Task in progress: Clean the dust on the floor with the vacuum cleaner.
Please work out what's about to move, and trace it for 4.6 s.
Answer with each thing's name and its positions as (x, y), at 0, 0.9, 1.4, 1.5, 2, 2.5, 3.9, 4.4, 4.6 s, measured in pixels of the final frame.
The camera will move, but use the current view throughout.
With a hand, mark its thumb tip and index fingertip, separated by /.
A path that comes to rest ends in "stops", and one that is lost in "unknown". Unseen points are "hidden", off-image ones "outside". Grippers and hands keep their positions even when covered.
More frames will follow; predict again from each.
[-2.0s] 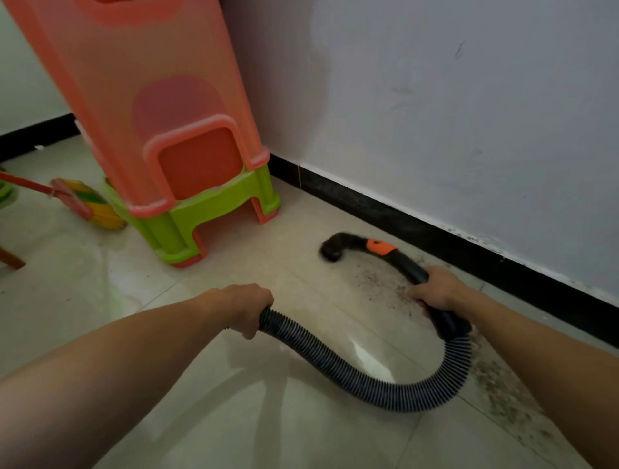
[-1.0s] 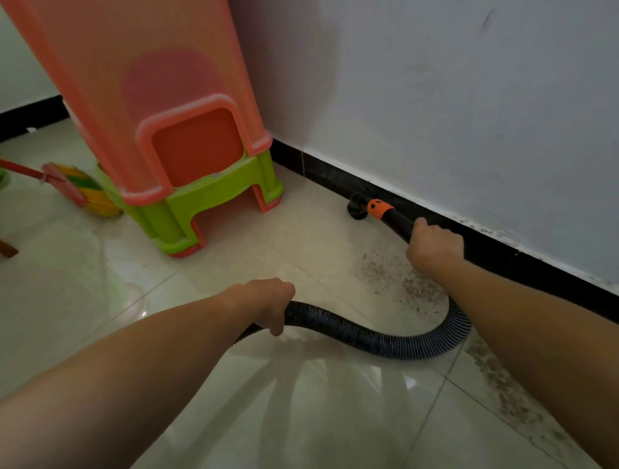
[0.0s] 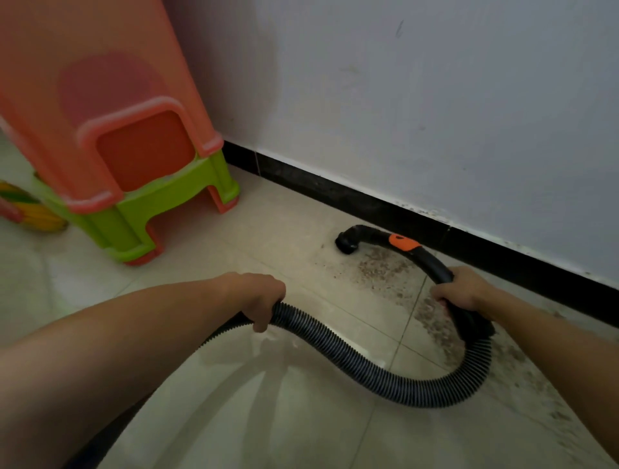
black vacuum hose and wand with orange collar: (404, 243) (375, 234) (377, 242) (393, 231) (475, 257) (451, 263) (409, 268) (420, 238) (442, 243)
left hand: (256, 329)/(267, 310) (234, 324)/(244, 307) (255, 341)/(265, 320) (263, 338)/(272, 316) (317, 360)/(325, 334) (290, 348)/(301, 324) (283, 352)/(294, 329) (293, 351)/(301, 322) (304, 344)/(312, 317)
right hand: (435, 300)/(438, 292) (409, 286)/(409, 276) (416, 289)/(420, 278) (420, 276)/(428, 263) (501, 314)/(514, 304) (484, 328)/(487, 321) (453, 325)/(454, 309) (449, 281)/(460, 270) (471, 290)/(484, 279)

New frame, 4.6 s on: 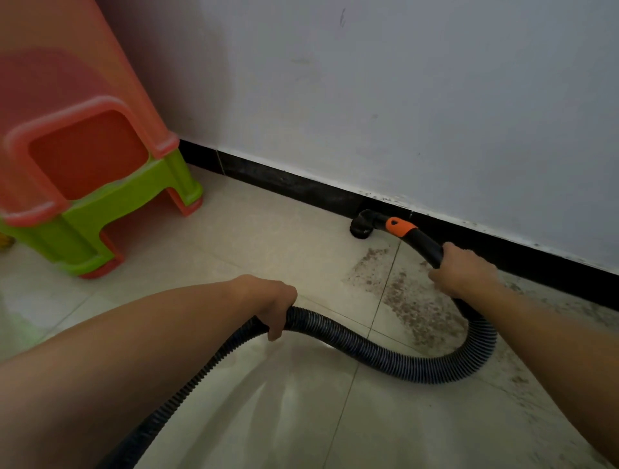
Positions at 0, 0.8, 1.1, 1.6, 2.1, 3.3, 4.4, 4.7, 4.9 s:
black vacuum hose and wand with orange collar: (400, 227) (438, 252) (437, 259) (410, 248) (406, 238) (456, 272) (479, 258) (473, 256) (465, 251)
left hand: (272, 340)/(280, 312) (282, 346)/(293, 322) (282, 350)/(294, 326) (268, 347)/(278, 321) (253, 334)/(264, 310) (308, 359)/(319, 337) (307, 360)/(319, 339) (313, 373)/(327, 355) (318, 372)/(329, 355)
right hand: (432, 270)/(443, 259) (474, 313)/(478, 305) (475, 320)/(478, 308) (445, 303)/(454, 289) (423, 272)/(442, 271) (501, 336)/(499, 320) (495, 307)/(512, 301) (497, 309)/(513, 300) (492, 306)/(507, 295)

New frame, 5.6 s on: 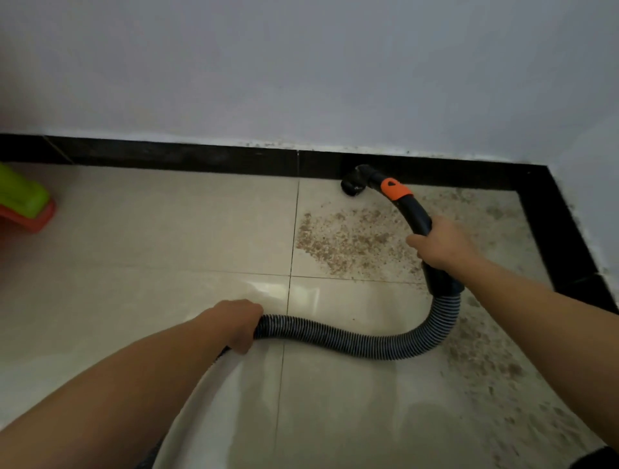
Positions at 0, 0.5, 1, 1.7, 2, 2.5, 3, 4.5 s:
black vacuum hose and wand with orange collar: (396, 190) (367, 232) (386, 228) (442, 147) outside hidden (353, 98) (356, 195)
left hand: (244, 345)/(254, 324) (228, 371)/(242, 351) (249, 378)/(261, 354) outside/(205, 427) outside unknown
right hand: (407, 240)/(421, 233) (405, 281)/(408, 272) (421, 278)/(428, 267) (440, 266)/(455, 265) outside unknown

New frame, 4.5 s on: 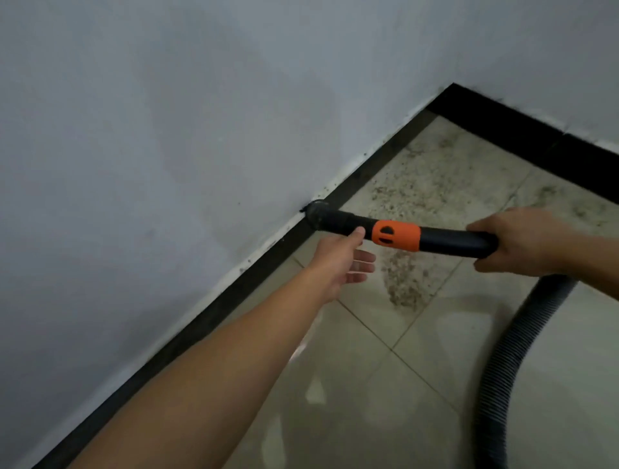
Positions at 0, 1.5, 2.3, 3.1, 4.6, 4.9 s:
black vacuum hose and wand with orange collar: (398, 235) (357, 272) (363, 281) (394, 342) (409, 346) (357, 284)
left hand: (361, 230)/(365, 245) (299, 308)/(304, 300) (360, 270)/(350, 262) (383, 299)/(370, 302) (277, 340)/(269, 325) (276, 338)/(268, 327)
right hand: (472, 264)/(478, 251) (416, 333)/(428, 319) outside (431, 400)/(440, 372) (447, 392)/(460, 383) (369, 322)/(388, 317)

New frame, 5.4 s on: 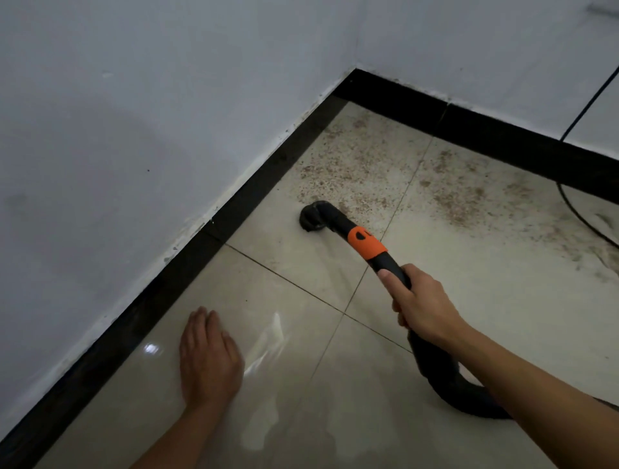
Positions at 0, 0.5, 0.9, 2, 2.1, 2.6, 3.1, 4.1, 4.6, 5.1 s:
black vacuum hose and wand with orange collar: (367, 243) (475, 254) (371, 177) (339, 252) (348, 246) (286, 273) (281, 293) (483, 254) (418, 215) (379, 189)
left hand: (221, 334)/(211, 324) (223, 336)/(211, 325) (221, 339)/(212, 324) (220, 342)/(213, 322) (219, 344)/(213, 322) (194, 362)/(185, 332) (165, 374)/(162, 348) (279, 290)/(268, 270) (280, 296)/(270, 278) (280, 295)/(270, 279)
right hand: (381, 271)/(391, 286) (492, 277)/(503, 309) (379, 193)/(380, 212) (363, 264)/(383, 276) (371, 265)/(391, 278) (310, 288)/(331, 299) (302, 312)/(321, 320) (502, 275)/(529, 298) (427, 233)/(446, 256) (387, 205)/(406, 226)

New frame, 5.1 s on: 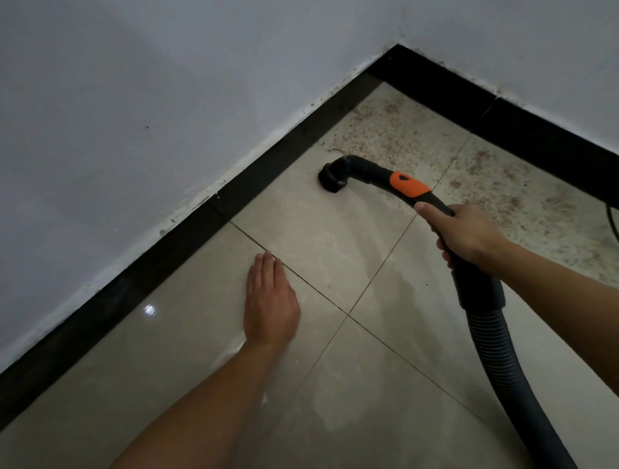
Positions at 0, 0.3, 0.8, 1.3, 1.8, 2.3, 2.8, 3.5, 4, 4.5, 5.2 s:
black vacuum hose and wand with orange collar: (409, 185) (391, 195) (369, 258) (477, 310) (569, 272) (460, 151) (405, 145) (431, 124) (451, 155) (472, 170) (531, 240)
left hand: (282, 286)/(273, 266) (282, 285)/(275, 271) (215, 321)/(214, 309) (219, 325)/(217, 310) (315, 241)/(303, 223) (312, 213)/(295, 197) (315, 208)/(294, 198) (316, 207)/(294, 198) (314, 208)/(295, 198) (316, 209)/(295, 197) (315, 213)/(295, 203)
right hand: (416, 204)/(432, 231) (400, 215)/(420, 239) (383, 286)/(402, 303) (515, 355)/(526, 348) (568, 325)/(589, 337) (461, 181)/(479, 194) (419, 179)/(427, 178) (445, 160)/(453, 159) (476, 191)/(482, 185) (499, 208)/(506, 202) (569, 285)/(569, 277)

